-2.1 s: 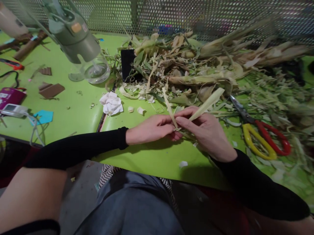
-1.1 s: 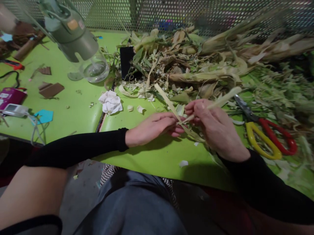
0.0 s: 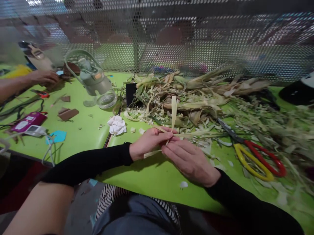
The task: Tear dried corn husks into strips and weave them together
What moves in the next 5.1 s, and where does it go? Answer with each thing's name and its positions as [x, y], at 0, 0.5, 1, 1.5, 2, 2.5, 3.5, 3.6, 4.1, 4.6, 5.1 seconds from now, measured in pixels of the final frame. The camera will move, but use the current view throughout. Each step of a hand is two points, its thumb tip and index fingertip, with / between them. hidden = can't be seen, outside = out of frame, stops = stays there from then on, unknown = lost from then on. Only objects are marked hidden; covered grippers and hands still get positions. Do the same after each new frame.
woven corn husk strips: [172, 134] [174, 134] [174, 134] [171, 136] [168, 132] [174, 142] [172, 135] [172, 134] [176, 137] [172, 140] [172, 142]
left hand: [178, 132]/[176, 133] [177, 136]/[175, 134] [176, 136]/[173, 133] [174, 142]/[170, 142] [171, 133]/[169, 133] [179, 150]/[173, 147] [178, 143]/[173, 144] [177, 136]/[173, 143] [176, 141]/[175, 147] [174, 140]/[172, 143] [174, 148]/[174, 143]
right hand: [169, 149]/[158, 150] [184, 127]/[181, 129] [176, 130]/[176, 134] [172, 136]/[171, 136] [172, 139]/[171, 138] [175, 138]/[171, 137] [175, 138]/[168, 136] [175, 137]/[170, 136] [178, 136]/[173, 138] [177, 142]/[173, 144] [176, 142]/[174, 144]

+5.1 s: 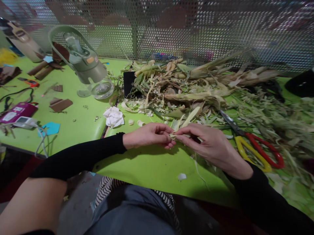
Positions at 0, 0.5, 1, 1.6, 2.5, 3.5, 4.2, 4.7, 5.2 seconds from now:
woven corn husk strips: [173, 135] [173, 134] [173, 135] [173, 132] [177, 130] [170, 126] [176, 128] [178, 127] [176, 132]
left hand: [174, 141]/[175, 136] [173, 138]/[175, 138] [173, 136]/[175, 137] [174, 138]/[176, 138] [177, 135]/[176, 134] [174, 129]/[175, 130] [178, 128]/[179, 124] [176, 130]/[172, 132] [181, 133]/[174, 133]
right hand: [178, 135]/[175, 137] [178, 133]/[177, 138] [177, 134]/[176, 138] [176, 133]/[174, 138] [179, 129]/[175, 127] [172, 135]/[169, 128] [164, 144]/[175, 155] [183, 121]/[188, 141] [176, 128]/[176, 132]

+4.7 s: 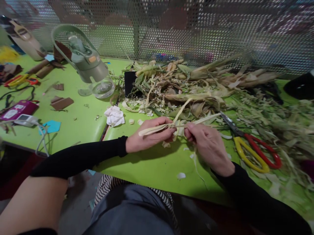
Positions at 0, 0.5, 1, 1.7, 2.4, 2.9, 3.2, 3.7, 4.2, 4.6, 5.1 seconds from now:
woven corn husk strips: [178, 127] [176, 132] [175, 135] [179, 137] [173, 128] [169, 127] [171, 127] [177, 129] [174, 133] [171, 126] [174, 128]
left hand: [176, 130]/[173, 131] [181, 132]/[174, 133] [178, 143]/[177, 144] [182, 144]/[179, 154] [172, 123]/[172, 129] [171, 121]/[167, 121] [172, 122]/[171, 125] [173, 122]/[173, 127] [177, 134]/[174, 132] [173, 123]/[169, 125] [175, 131]/[171, 131]
right hand: [183, 121]/[188, 140] [176, 128]/[176, 131] [172, 132]/[170, 127] [170, 132]/[175, 136] [176, 124]/[172, 124] [167, 131]/[167, 133] [169, 128]/[172, 138] [180, 125]/[191, 144] [177, 129]/[186, 147] [173, 135]/[179, 143] [175, 125]/[176, 127]

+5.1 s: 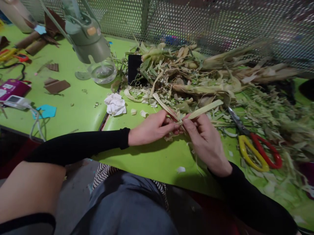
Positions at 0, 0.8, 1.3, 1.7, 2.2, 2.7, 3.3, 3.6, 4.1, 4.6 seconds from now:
woven corn husk strips: [181, 121] [185, 123] [183, 126] [180, 128] [181, 126] [180, 123] [178, 122] [177, 122] [177, 123] [178, 124]
left hand: [181, 124]/[177, 124] [185, 119]/[183, 126] [184, 132]/[180, 130] [183, 134]/[177, 133] [182, 130]/[178, 132] [175, 123]/[180, 123] [182, 120]/[177, 123] [182, 123]/[175, 119] [176, 123]/[174, 125] [177, 124]/[176, 125]
right hand: [182, 119]/[182, 121] [187, 119]/[184, 122] [185, 119]/[186, 122] [180, 122]/[181, 121] [185, 119]/[181, 117] [190, 117]/[191, 116] [179, 125]/[182, 123] [178, 123]/[179, 124] [179, 125]/[179, 128] [178, 126]/[178, 130]

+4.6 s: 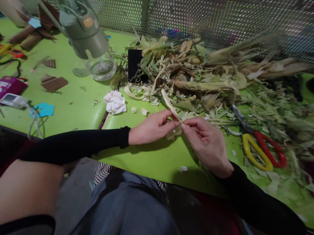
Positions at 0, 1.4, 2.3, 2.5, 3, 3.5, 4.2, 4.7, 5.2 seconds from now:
woven corn husk strips: [180, 123] [180, 127] [183, 132] [181, 118] [178, 118] [172, 106] [181, 120] [181, 121] [175, 114]
left hand: [180, 122]/[178, 123] [179, 129]/[180, 131] [186, 137]/[183, 139] [181, 116]/[181, 118] [184, 120]/[176, 120] [176, 106]/[181, 105] [183, 121]/[181, 119] [183, 126]/[180, 120] [175, 113]/[172, 109]
right hand: [180, 125]/[180, 129] [180, 120]/[176, 118] [179, 121]/[179, 124] [197, 110]/[190, 110] [183, 123]/[183, 133] [181, 122]/[176, 116] [183, 120]/[182, 122] [182, 119]/[184, 119] [177, 125]/[178, 121]

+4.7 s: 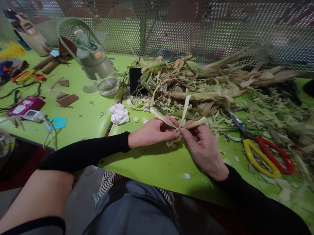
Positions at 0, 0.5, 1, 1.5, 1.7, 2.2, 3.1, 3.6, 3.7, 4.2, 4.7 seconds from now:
woven corn husk strips: [179, 129] [173, 123] [176, 133] [176, 128] [178, 129] [176, 131] [179, 134] [180, 136] [180, 136] [181, 137] [177, 134]
left hand: [181, 133]/[178, 129] [173, 122]/[170, 118] [174, 138]/[175, 134] [179, 128]/[174, 131] [181, 129]/[177, 132] [179, 135]/[175, 134] [178, 141]/[176, 146] [181, 141]/[178, 144] [181, 142]/[178, 144] [180, 142]/[179, 146] [174, 138]/[178, 137]
right hand: [179, 128]/[181, 127] [176, 133]/[176, 130] [178, 131]/[178, 133] [179, 129]/[179, 129] [180, 128]/[179, 130] [179, 132]/[173, 130] [180, 131]/[176, 131] [187, 132]/[175, 118] [188, 131]/[175, 117] [184, 134]/[176, 131] [182, 134]/[181, 137]

